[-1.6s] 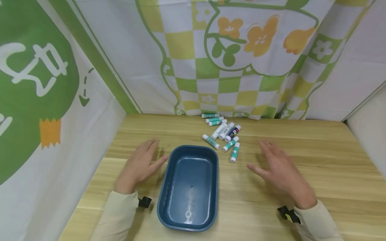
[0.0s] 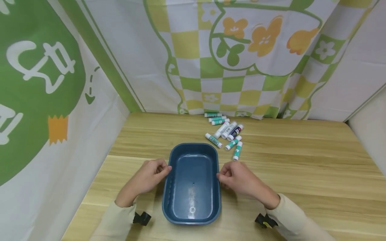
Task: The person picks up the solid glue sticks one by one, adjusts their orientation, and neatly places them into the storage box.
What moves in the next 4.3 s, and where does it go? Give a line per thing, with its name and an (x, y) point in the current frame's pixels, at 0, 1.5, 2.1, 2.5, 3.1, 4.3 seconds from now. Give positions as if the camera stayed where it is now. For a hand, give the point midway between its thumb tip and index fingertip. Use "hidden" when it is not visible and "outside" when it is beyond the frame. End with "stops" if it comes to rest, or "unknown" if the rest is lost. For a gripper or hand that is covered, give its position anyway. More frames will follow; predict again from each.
blue plastic storage box: (192, 183) (190, 165) stops
left hand: (165, 170) (161, 159) (161, 159) (168, 171) (170, 174) (170, 175)
right hand: (213, 177) (206, 157) (220, 149) (216, 145) (212, 145) (213, 139)

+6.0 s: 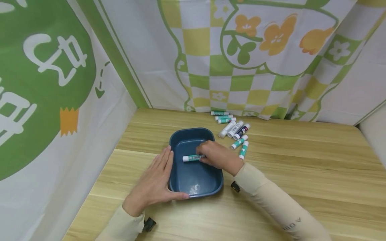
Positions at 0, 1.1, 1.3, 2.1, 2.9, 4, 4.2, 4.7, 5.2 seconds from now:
green and white glue stick: (244, 151) (244, 151) (244, 151) (244, 151) (244, 150) (250, 143) (247, 140) (224, 132) (199, 145)
right hand: (194, 158) (195, 152) (200, 147) (233, 148) (238, 157) (247, 152) (242, 144) (222, 137) (199, 148)

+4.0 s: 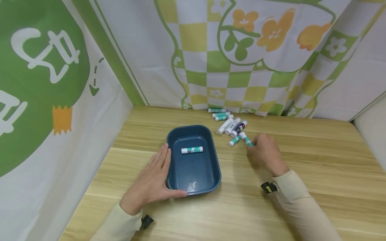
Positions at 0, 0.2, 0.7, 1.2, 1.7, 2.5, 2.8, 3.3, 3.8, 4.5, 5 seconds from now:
green and white glue stick: (247, 140) (245, 137) (222, 129) (197, 143) (192, 153) stops
right hand: (244, 149) (240, 141) (220, 134) (197, 146) (191, 154) (191, 148) (191, 149) (199, 140) (219, 139) (226, 141) (228, 143)

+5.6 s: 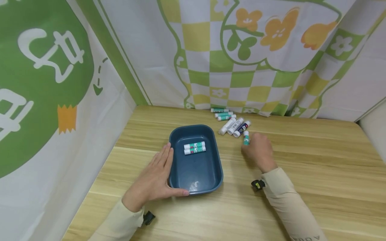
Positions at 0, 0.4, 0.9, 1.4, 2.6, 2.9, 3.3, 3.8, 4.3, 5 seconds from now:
green and white glue stick: (195, 150) (195, 150) (195, 150) (195, 150) (195, 150) (195, 150) (195, 150) (195, 150) (195, 143) (196, 142)
green and white glue stick: (246, 139) (249, 139) (249, 137) (244, 133) (205, 141) (198, 146) (195, 155) (194, 154) (194, 148) (195, 146)
right hand: (242, 147) (246, 149) (248, 147) (243, 140) (207, 144) (200, 148) (197, 154) (196, 153) (196, 148) (196, 143)

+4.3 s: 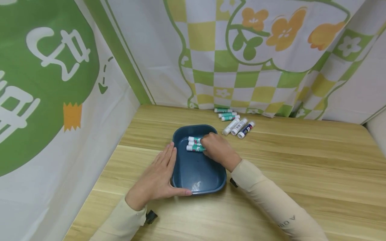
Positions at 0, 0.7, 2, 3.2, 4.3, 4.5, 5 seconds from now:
dark blue glue stick: (246, 130) (246, 130) hidden (246, 129) (255, 129) (256, 129) (256, 124)
right hand: (199, 148) (200, 143) (221, 127) (237, 134) (252, 138) (254, 135) (253, 130)

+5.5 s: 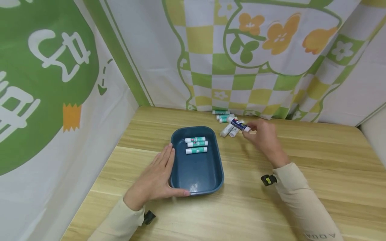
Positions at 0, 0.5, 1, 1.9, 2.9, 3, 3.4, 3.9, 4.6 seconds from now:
dark blue glue stick: (239, 125) (216, 134) (198, 149) (197, 151) stops
right hand: (238, 129) (218, 138) (200, 148) (199, 151) (199, 150) (199, 151) (200, 148) (219, 132) (230, 135)

